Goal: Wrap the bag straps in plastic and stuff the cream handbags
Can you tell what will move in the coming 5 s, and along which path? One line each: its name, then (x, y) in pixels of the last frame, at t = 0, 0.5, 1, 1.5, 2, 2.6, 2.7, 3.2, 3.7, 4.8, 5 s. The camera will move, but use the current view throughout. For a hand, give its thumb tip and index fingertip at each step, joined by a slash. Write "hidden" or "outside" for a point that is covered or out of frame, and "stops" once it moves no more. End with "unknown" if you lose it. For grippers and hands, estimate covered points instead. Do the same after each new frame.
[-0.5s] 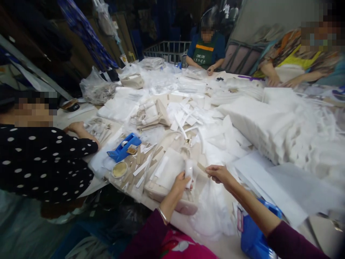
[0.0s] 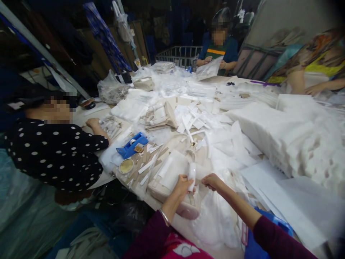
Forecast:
left hand: (194, 177)/(187, 176) (194, 178)/(191, 178) stops
right hand: (202, 182)/(204, 183) (196, 180)/(196, 179) (194, 177)/(197, 173) (202, 180)/(200, 182) (192, 176)/(190, 178) (191, 175)/(187, 178) (191, 175)/(187, 178) (188, 175)/(185, 176) (190, 179)/(192, 181) (207, 179)/(202, 169) (226, 210)/(222, 202)

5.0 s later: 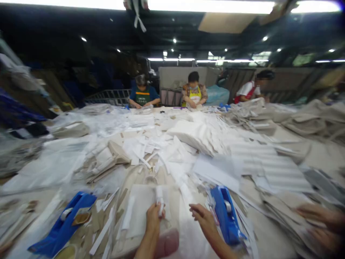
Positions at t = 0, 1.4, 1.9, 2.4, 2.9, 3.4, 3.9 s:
cream handbag with wrapped straps: (147, 216) (145, 224) (129, 234) (130, 232) (136, 227) stops
piece of clear tape: hidden outside (156, 205) (157, 203) (162, 202) (161, 206) (158, 207)
left hand: (161, 201)/(162, 205) (163, 202)/(157, 205) (161, 203)/(153, 204) (161, 203)/(157, 204) stops
right hand: (193, 211)/(189, 206) (221, 253)/outside (159, 205)/(160, 207) (162, 204)/(164, 206) (168, 204)/(165, 196) (164, 203)/(166, 197) (157, 204)/(162, 197)

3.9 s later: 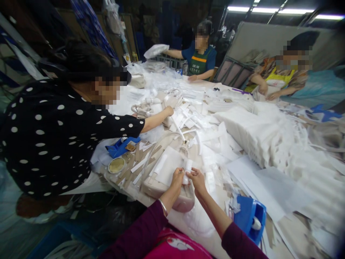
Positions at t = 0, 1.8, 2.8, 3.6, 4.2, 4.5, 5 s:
cream handbag with wrapped straps: (170, 176) (164, 181) stops
plastic-sleeved cream strap: hidden (137, 158) (149, 160) (148, 151) (157, 149) stops
left hand: (186, 171)/(185, 171) (147, 147)/(143, 147) (148, 163)/(154, 166) (150, 141)/(154, 142) (155, 141)/(159, 140) (157, 144)/(162, 144) (157, 145)/(162, 145)
right hand: (187, 172)/(191, 169) (138, 147)/(142, 147) (161, 136)/(162, 134) (162, 163)/(160, 165) (165, 161)/(162, 165) (165, 153)/(164, 156) (165, 154)/(159, 151)

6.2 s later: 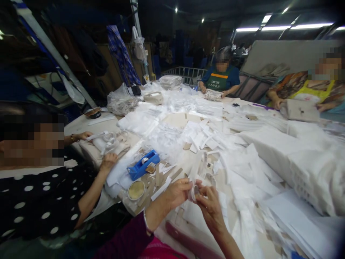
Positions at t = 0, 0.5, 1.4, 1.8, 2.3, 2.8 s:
plastic-sleeved cream strap: (194, 189) (196, 186) (195, 186) (199, 190) (202, 194) (201, 191)
left hand: (195, 183)/(202, 184) (199, 183)/(205, 184) (199, 181)/(204, 185) (202, 186)/(204, 188) (203, 187)/(206, 191) (206, 183)/(209, 187)

